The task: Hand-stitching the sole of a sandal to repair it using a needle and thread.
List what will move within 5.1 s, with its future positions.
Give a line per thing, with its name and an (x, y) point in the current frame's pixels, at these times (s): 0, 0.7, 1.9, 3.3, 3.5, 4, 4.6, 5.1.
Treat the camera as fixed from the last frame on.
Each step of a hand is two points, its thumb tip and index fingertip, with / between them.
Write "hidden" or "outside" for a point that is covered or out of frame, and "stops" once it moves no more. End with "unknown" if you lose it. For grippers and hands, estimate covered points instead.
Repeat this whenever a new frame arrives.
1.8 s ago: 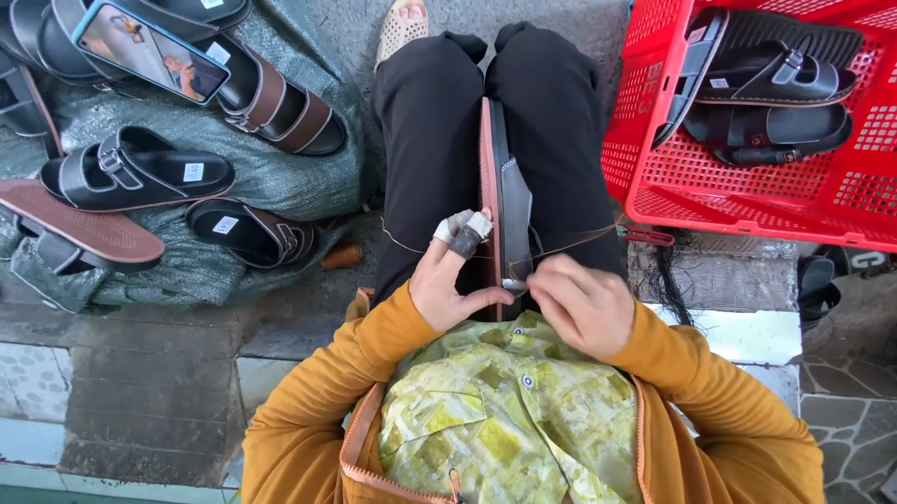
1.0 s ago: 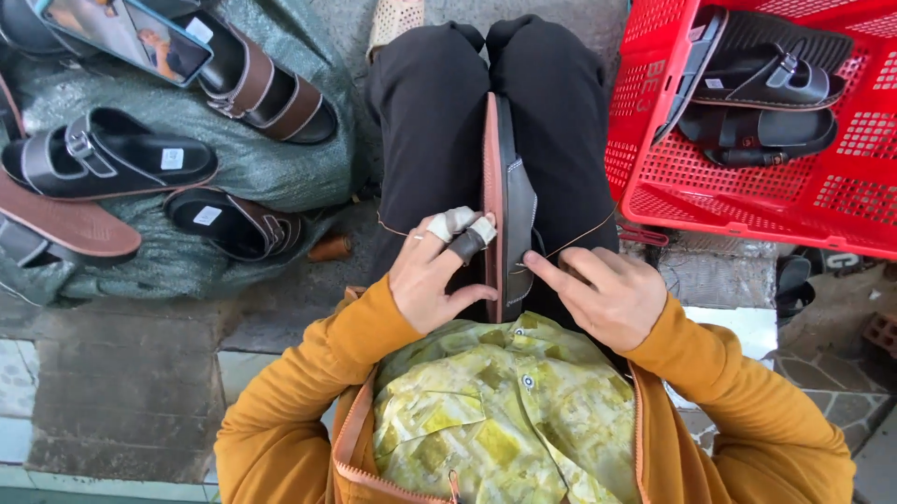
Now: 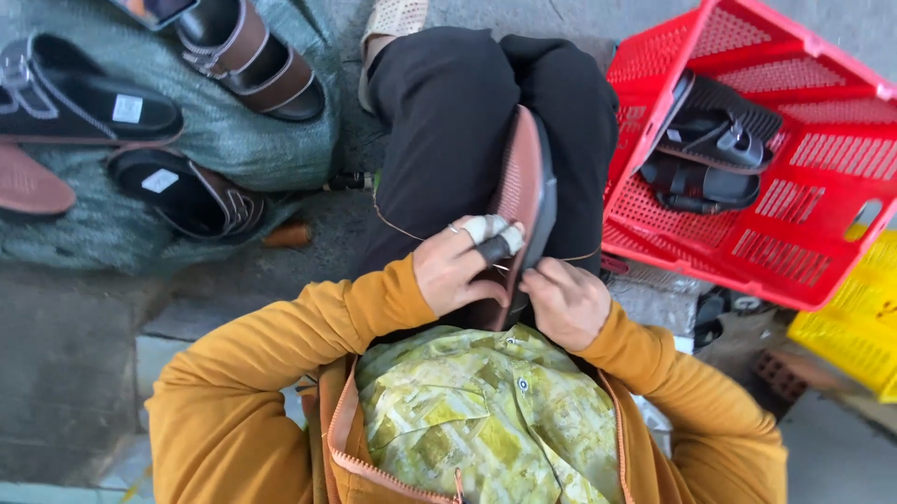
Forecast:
black sandal with reddish-brown sole: (523, 213) (519, 200) (528, 199) (528, 210) (541, 208) (530, 212) (526, 216) (518, 214)
stitching awl needle: (539, 265) (529, 271) hidden (551, 283) (586, 322) (551, 267) (538, 276) (579, 285)
brown thread: (409, 234) (395, 261) (542, 271) (528, 292) (536, 287) (494, 240) (416, 233) (432, 260)
left hand: (516, 306)/(519, 234) (506, 288)/(503, 243) (520, 290)/(514, 273) (500, 282)/(516, 289) (517, 242)/(528, 237) (521, 295)/(521, 200) (517, 294)/(483, 288) (530, 296)/(546, 259)
right hand: (526, 283)/(518, 270) (553, 291)/(531, 267) (674, 286)/(660, 257) (548, 321)/(564, 243) (561, 318)/(546, 306) (573, 277)/(544, 251) (538, 287)/(545, 272) (622, 307)/(586, 272)

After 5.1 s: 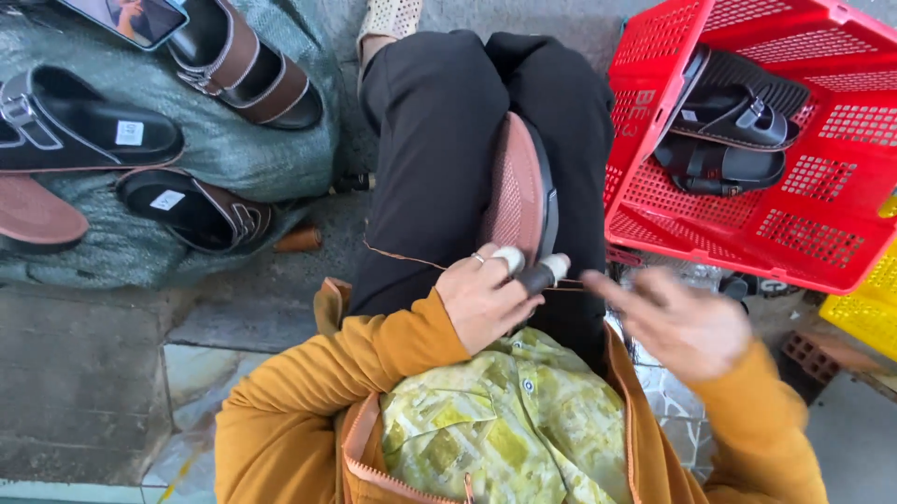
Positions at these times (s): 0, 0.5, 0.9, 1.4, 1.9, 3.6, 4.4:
black sandal with reddish-brown sole: (521, 214) (524, 212) (533, 208) (545, 220) (532, 222) (535, 213) (526, 227)
stitching awl needle: (587, 284) (570, 272) (580, 295) (592, 324) (561, 276) hidden hidden
brown thread: (435, 265) (541, 280) (576, 275) (546, 292) (505, 243) (566, 274) (547, 279)
left hand: (536, 299)/(551, 262) (537, 305)/(524, 310) (535, 300)/(517, 308) (510, 271)/(533, 273) (501, 251)/(511, 170) (540, 296)/(522, 305) (503, 290)/(482, 256)
right hand: (633, 306)/(595, 271) (599, 280)/(581, 262) (682, 295)/(685, 271) (566, 326)/(555, 298) (580, 284)/(556, 262) (824, 262)/(773, 248) (797, 261)/(780, 232)

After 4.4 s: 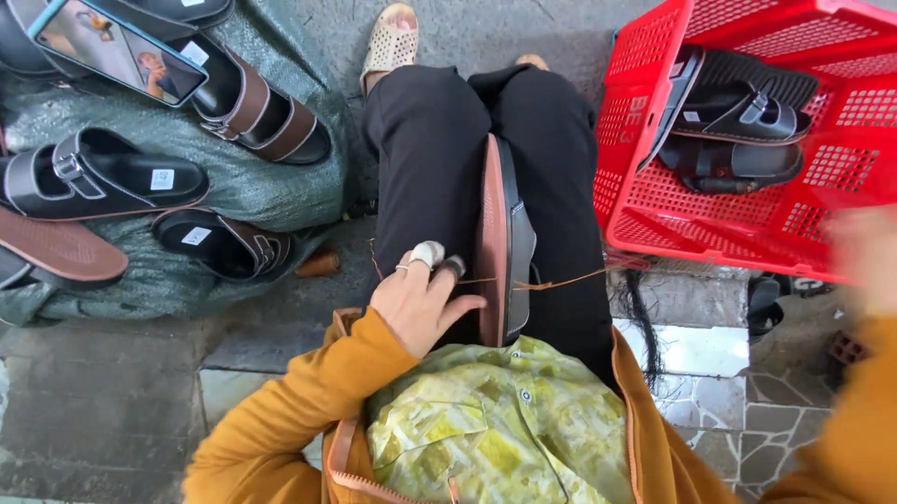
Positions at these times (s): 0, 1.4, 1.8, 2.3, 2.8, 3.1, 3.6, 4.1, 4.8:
black sandal with reddish-brown sole: (505, 238) (499, 245) (510, 239) (510, 237) (518, 233) (493, 231) (513, 232) (523, 241) (522, 235)
stitching awl needle: hidden (512, 279) (543, 281) (535, 277) (545, 278) (613, 271) (591, 292) (571, 311) (555, 263)
brown thread: (535, 286) (408, 208) (398, 252) (399, 254) (388, 278) (404, 273) (563, 277) (538, 288) (432, 212)
left hand: (487, 301)/(464, 269) (510, 304)/(480, 257) (511, 322)/(477, 285) (528, 331)/(506, 260) (514, 294)/(508, 268) (515, 283)/(508, 289) (527, 313)/(518, 314) (501, 286)/(520, 291) (524, 291)/(510, 221)
right hand: (802, 246)/(782, 216) (533, 286)/(513, 268) (550, 294)/(539, 277) (545, 285)/(531, 266) (550, 289)/(548, 273) (619, 301)/(577, 269) (681, 296)/(669, 272) (564, 321)/(556, 269) (577, 272)/(540, 249)

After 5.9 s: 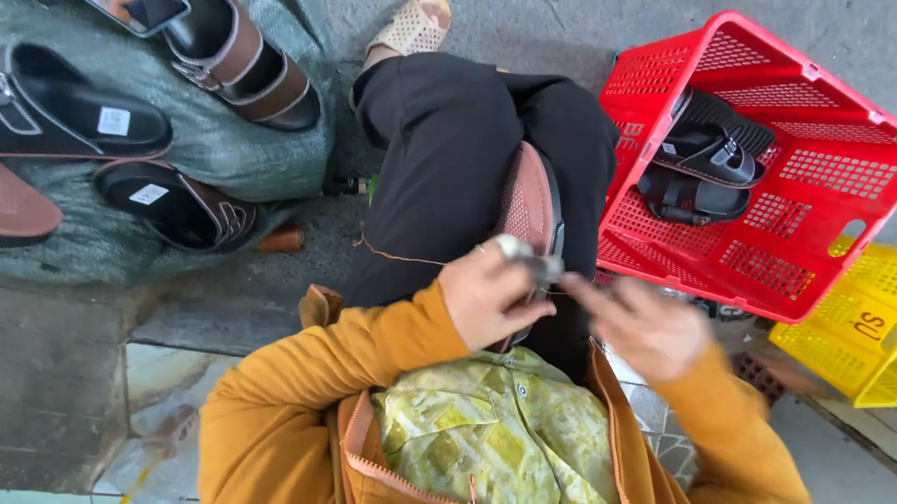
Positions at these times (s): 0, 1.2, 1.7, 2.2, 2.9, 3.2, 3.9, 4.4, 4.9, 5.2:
black sandal with reddish-brown sole: (530, 235) (533, 243) (538, 233) (529, 245) (526, 240) (526, 234) (548, 242) (580, 238) (540, 238) (532, 238)
stitching awl needle: (577, 287) hidden (563, 266) (555, 276) (553, 280) (577, 278) (597, 300) (612, 318) (568, 263) (560, 262)
brown thread: (421, 260) (582, 241) (577, 212) (418, 215) (393, 264) (431, 266) (581, 267) (570, 280) (517, 233) (455, 200)
left hand: (546, 292)/(536, 280) (560, 143)/(552, 194) (550, 288)/(527, 232) (531, 292)/(510, 238) (527, 302)/(526, 286) (540, 284)/(532, 269) (551, 296)/(525, 265) (562, 171)/(566, 214) (539, 266)/(540, 200) (540, 278)/(531, 219)
right hand: (608, 309)/(575, 278) (577, 303)/(559, 289) (590, 274)/(554, 246) (554, 286)/(557, 267) (560, 289)/(553, 265) (620, 297)/(589, 268) unknown

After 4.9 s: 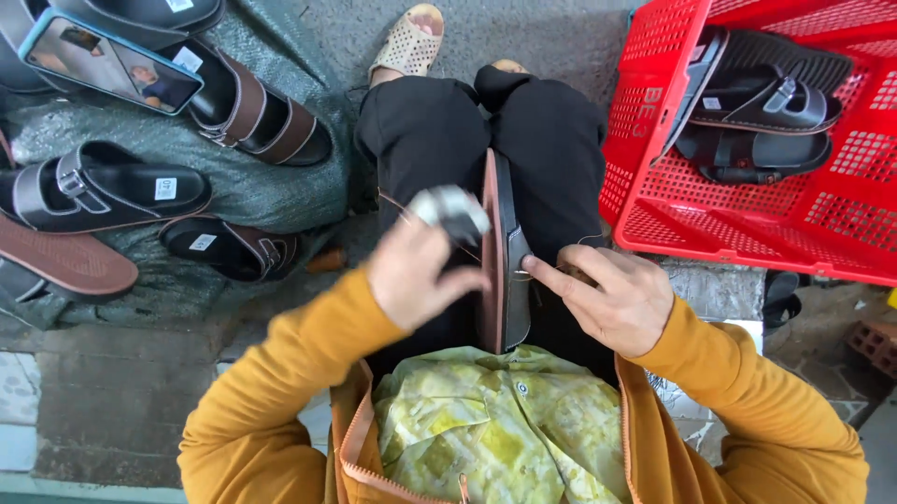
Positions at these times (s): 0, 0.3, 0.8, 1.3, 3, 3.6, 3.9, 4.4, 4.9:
black sandal with reddish-brown sole: (503, 252) (491, 255) (487, 260) (496, 255) (495, 242) (487, 244) (483, 242) (488, 257) (495, 253)
stitching awl needle: (537, 273) (526, 274) (517, 276) (540, 283) hidden hidden (514, 258) (521, 273) (524, 279)
brown thread: (469, 255) (404, 232) (391, 243) (377, 286) (527, 268) (463, 212) (386, 222) (385, 252) (383, 289)
left hand: (500, 284)/(486, 217) (506, 295)/(485, 236) (504, 303)/(485, 254) (501, 305)/(496, 289) (499, 290)/(469, 257) (432, 107)/(438, 155) (486, 272)/(469, 212) (502, 299)/(473, 260) (500, 298)/(491, 258)
right hand: (566, 279)/(526, 257) (559, 278)/(518, 256) (528, 280)/(516, 262) (547, 294)/(545, 273) (739, 206)/(748, 193) (534, 278)/(515, 267) (543, 265)/(507, 248) (529, 280)/(518, 265) (537, 290)/(518, 275)

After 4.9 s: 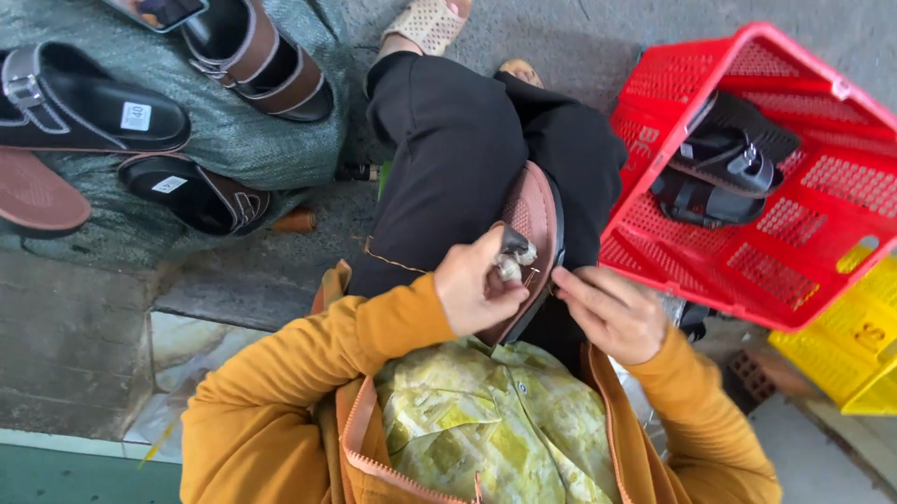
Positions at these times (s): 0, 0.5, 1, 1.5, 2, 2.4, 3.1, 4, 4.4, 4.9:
black sandal with reddish-brown sole: (530, 248) (534, 242) (540, 240) (538, 233) (536, 231) (526, 247) (513, 226) (568, 238) (542, 235) (529, 233)
stitching awl needle: (555, 279) (559, 274) (562, 264) (566, 254) (569, 243) (553, 267) (610, 274) (604, 296) (572, 258) (550, 243)
brown thread: (404, 265) (444, 253) (553, 272) (571, 206) (557, 183) (555, 183) (423, 238) (570, 270) (530, 171) (445, 187)
left hand: (526, 293)/(525, 253) (544, 302)/(528, 307) (548, 287)/(501, 258) (533, 63)/(543, 121) (533, 266)/(526, 214) (537, 287)/(504, 266) (535, 276)/(539, 271) (549, 244)/(549, 262) (498, 44)/(503, 65) (540, 266)/(532, 206)
right hand: (565, 292)/(552, 274) (580, 288)/(560, 273) (631, 292)/(628, 242) (577, 267)/(560, 263) (592, 253)/(557, 229) (554, 280)/(552, 256) (624, 293)/(588, 270) (586, 296)/(580, 264) (576, 264)/(569, 242) (581, 250)/(549, 227)

